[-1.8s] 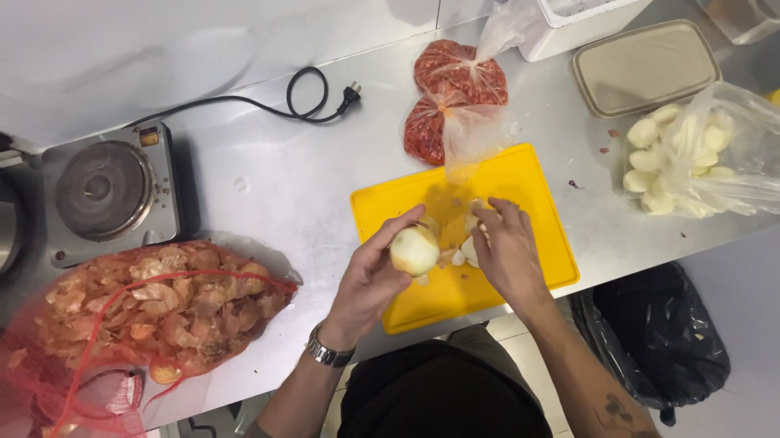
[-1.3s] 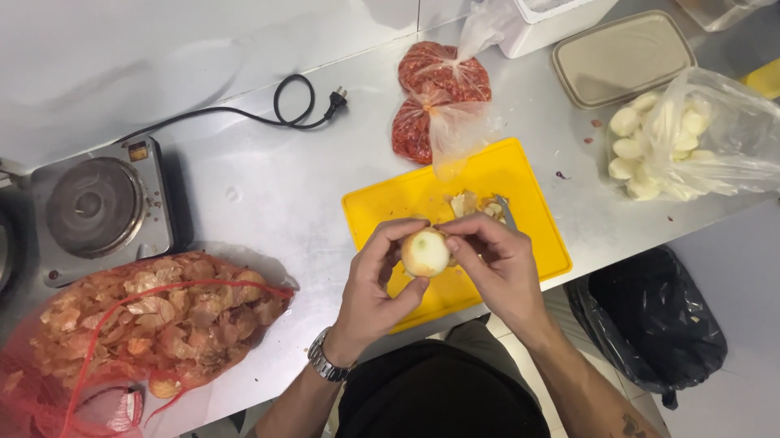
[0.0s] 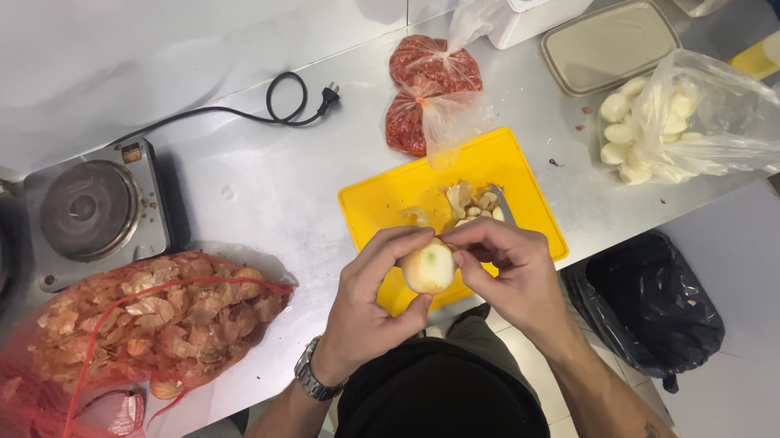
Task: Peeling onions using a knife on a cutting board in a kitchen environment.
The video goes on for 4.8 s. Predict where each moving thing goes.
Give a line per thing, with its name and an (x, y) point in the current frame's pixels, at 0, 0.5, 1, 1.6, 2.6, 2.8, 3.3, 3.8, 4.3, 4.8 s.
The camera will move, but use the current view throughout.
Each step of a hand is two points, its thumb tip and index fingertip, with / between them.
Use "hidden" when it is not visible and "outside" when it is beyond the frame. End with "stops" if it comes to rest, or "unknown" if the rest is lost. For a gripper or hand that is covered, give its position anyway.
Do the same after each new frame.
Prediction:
small white onion: (428, 266) (429, 269) (429, 277) (427, 274) (411, 255) (412, 252) (406, 254) (400, 243) (398, 244) (398, 250)
left hand: (429, 291)/(432, 236) (430, 294)/(430, 238) (431, 299)/(435, 244) (425, 308)/(431, 243) (436, 278)/(416, 216) (433, 271)/(414, 218) (411, 264)/(410, 222) (407, 245)/(407, 215) (403, 231)/(410, 221) (409, 230)/(407, 233)
right hand: (450, 253)/(442, 244) (456, 264)/(460, 254) (461, 255)/(464, 263) (459, 264)/(454, 262) (441, 246)/(436, 244) (441, 245)/(441, 242) (442, 239)/(441, 233) (438, 229)/(440, 230) (410, 252)/(412, 224) (422, 246)/(413, 242)

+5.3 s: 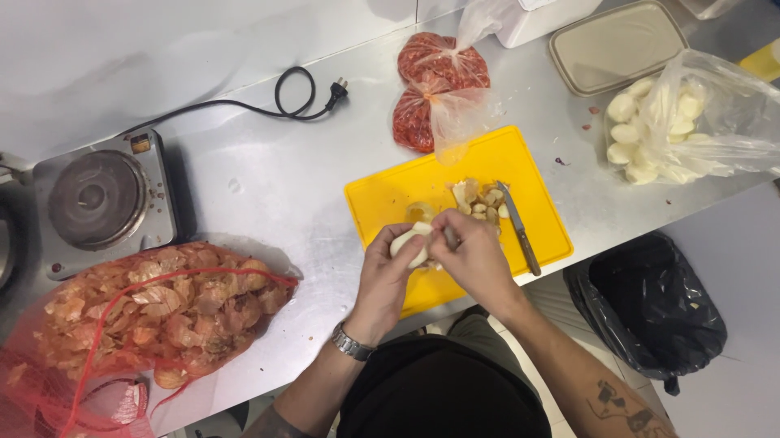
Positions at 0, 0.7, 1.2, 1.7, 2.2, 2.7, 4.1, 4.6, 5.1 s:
pale outer onion layer: (423, 229) (434, 236) (430, 235) (432, 227) (443, 231) (441, 235) (428, 235) (441, 225) (420, 211)
left hand: (421, 234)/(416, 227) (428, 240)/(410, 222) (421, 236)/(405, 222) (426, 238)/(414, 232) (423, 237)/(421, 223) (421, 247)/(408, 230) (408, 226)/(403, 222) (403, 221)/(409, 230) (399, 218)/(419, 238)
right hand: (437, 233)/(435, 235) (428, 241)/(433, 241) (424, 239)/(420, 228) (440, 231)/(439, 223) (426, 237)/(432, 230) (428, 247)/(434, 229) (418, 252)/(425, 240) (434, 235)/(436, 231) (416, 261)/(435, 209)

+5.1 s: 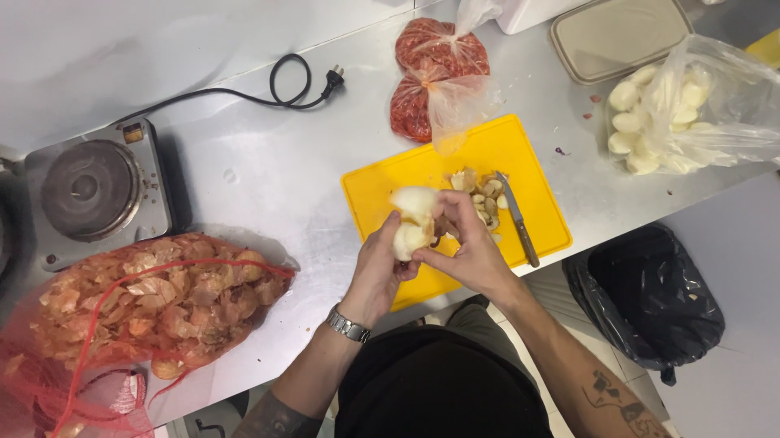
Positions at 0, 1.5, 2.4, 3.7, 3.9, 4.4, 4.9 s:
small white onion: (411, 241) (382, 254) stops
small kitchen knife: (518, 219) (515, 216) (535, 164) (436, 257) (415, 262) (407, 262) (411, 268)
pale outer onion layer: (416, 202) (434, 213) stops
left hand: (393, 209)/(414, 229) (393, 265)/(386, 232) (399, 261)/(389, 231) (358, 230)/(350, 219) (375, 264)/(359, 239) (388, 259)/(374, 246) (390, 260)/(374, 242)
right hand: (411, 253)/(430, 200) (510, 225)/(528, 215) (501, 205)/(528, 183) (445, 275)/(452, 275) (423, 278)/(436, 281) (417, 278)/(429, 280) (423, 283)/(429, 271)

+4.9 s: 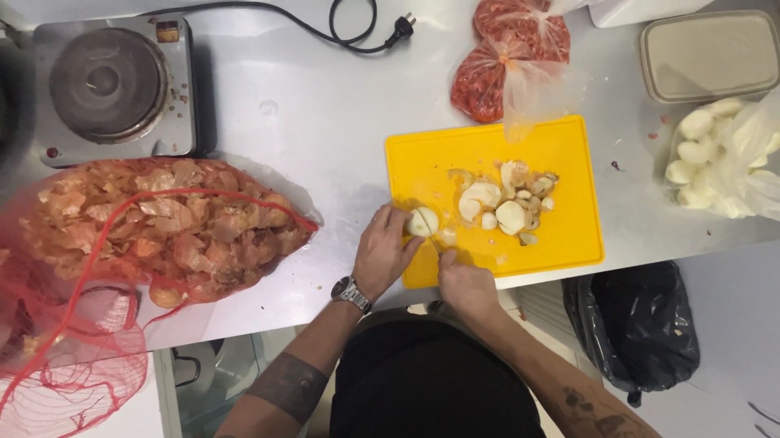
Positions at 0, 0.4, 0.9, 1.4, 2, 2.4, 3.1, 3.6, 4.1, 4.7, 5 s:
small white onion: (422, 223) (427, 214) (471, 215) outside hidden hidden hidden hidden hidden hidden hidden
small kitchen knife: (436, 246) (444, 260) (600, 250) (614, 233) (612, 218) (591, 215) (616, 209) (649, 239) outside (740, 410) (733, 435)
yellow cutting board: (494, 201) (494, 201) (494, 201) (494, 201) (494, 201) (494, 201) (495, 200) (507, 234) (618, 381) (658, 372) (662, 366)
pale outer onion layer: (479, 200) (479, 200) (479, 200) (479, 200) (479, 200) (479, 200) (481, 199) (500, 229) (627, 382) hidden hidden
pile of onion scraps: (520, 201) (520, 201) (520, 201) (520, 201) (520, 201) (520, 201) (522, 199) (543, 230) (663, 379) (711, 375) hidden
left hand: (424, 234)/(412, 212) (438, 226)/(438, 198) (478, 222)/(465, 191) outside outside (515, 225)/(501, 204) (452, 225)/(404, 223) (448, 234)/(427, 235) (570, 398)/(564, 395) (689, 392)/(672, 375) (689, 387)/(671, 370)
right hand: (443, 264)/(451, 253) (454, 285)/(461, 280) (583, 261)/(588, 251) (608, 264)/(623, 242) (716, 269)/(718, 256) (571, 246)/(586, 236) (604, 228)/(594, 226) (637, 254)/(615, 250) (755, 403)/(728, 392) (732, 415)/(713, 405) (718, 437)/(699, 430)

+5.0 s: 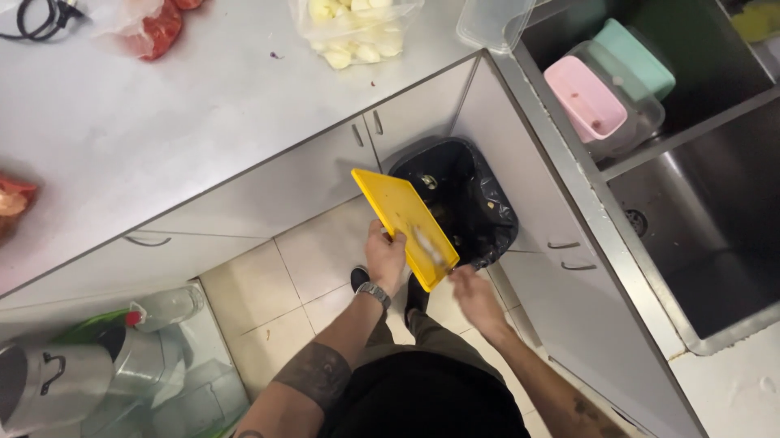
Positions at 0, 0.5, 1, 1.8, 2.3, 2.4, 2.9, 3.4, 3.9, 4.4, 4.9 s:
small kitchen knife: (440, 260) (484, 234) (488, 213) (239, 122) (199, 96) (195, 101) (182, 111) (118, 158) (123, 167) (93, 172) (147, 152)
yellow cutting board: (407, 227) (407, 228) (374, 233) (211, 200) (174, 134) stops
red mesh bag of onions: (13, 203) (13, 203) (13, 203) (13, 203) (13, 203) (13, 203) outside outside outside outside (6, 231)
left hand: (398, 231)/(392, 223) (393, 227)/(386, 219) (320, 245)/(319, 230) (85, 240)/(104, 244) (42, 190)/(51, 185) (22, 208)/(34, 203) outside outside outside outside outside
right hand: (456, 274)/(452, 276) (474, 259)/(469, 269) (496, 230)/(486, 236) (273, 136)/(279, 147) (226, 107)/(247, 114) (226, 111)/(242, 110) (213, 125)/(228, 122) (151, 170)/(173, 170) (155, 178)/(179, 180) (127, 182)/(151, 182) (174, 163)/(196, 164)

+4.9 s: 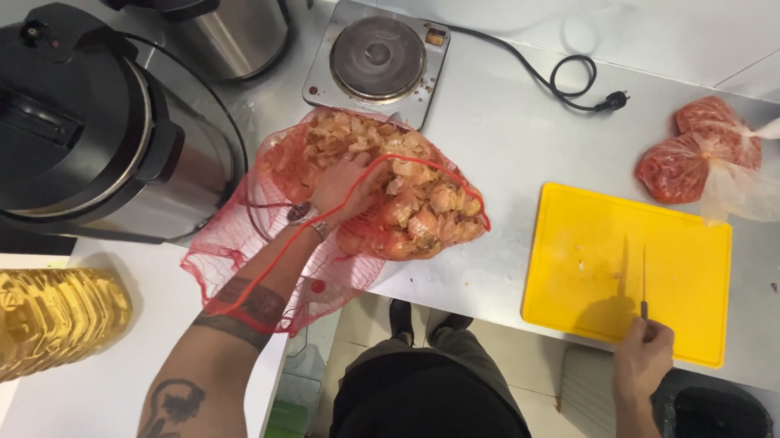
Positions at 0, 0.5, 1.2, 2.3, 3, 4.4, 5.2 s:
small kitchen knife: (643, 303) (657, 291) (654, 287) stops
left hand: (374, 188)/(382, 171) (370, 157)/(356, 170) (367, 205)/(386, 168) (338, 174)/(325, 156) (354, 156)/(348, 124) (348, 125)/(357, 133) (372, 158)/(387, 131)
right hand: (642, 318)/(644, 323) (658, 309)/(660, 314) (652, 305)/(660, 310) stops

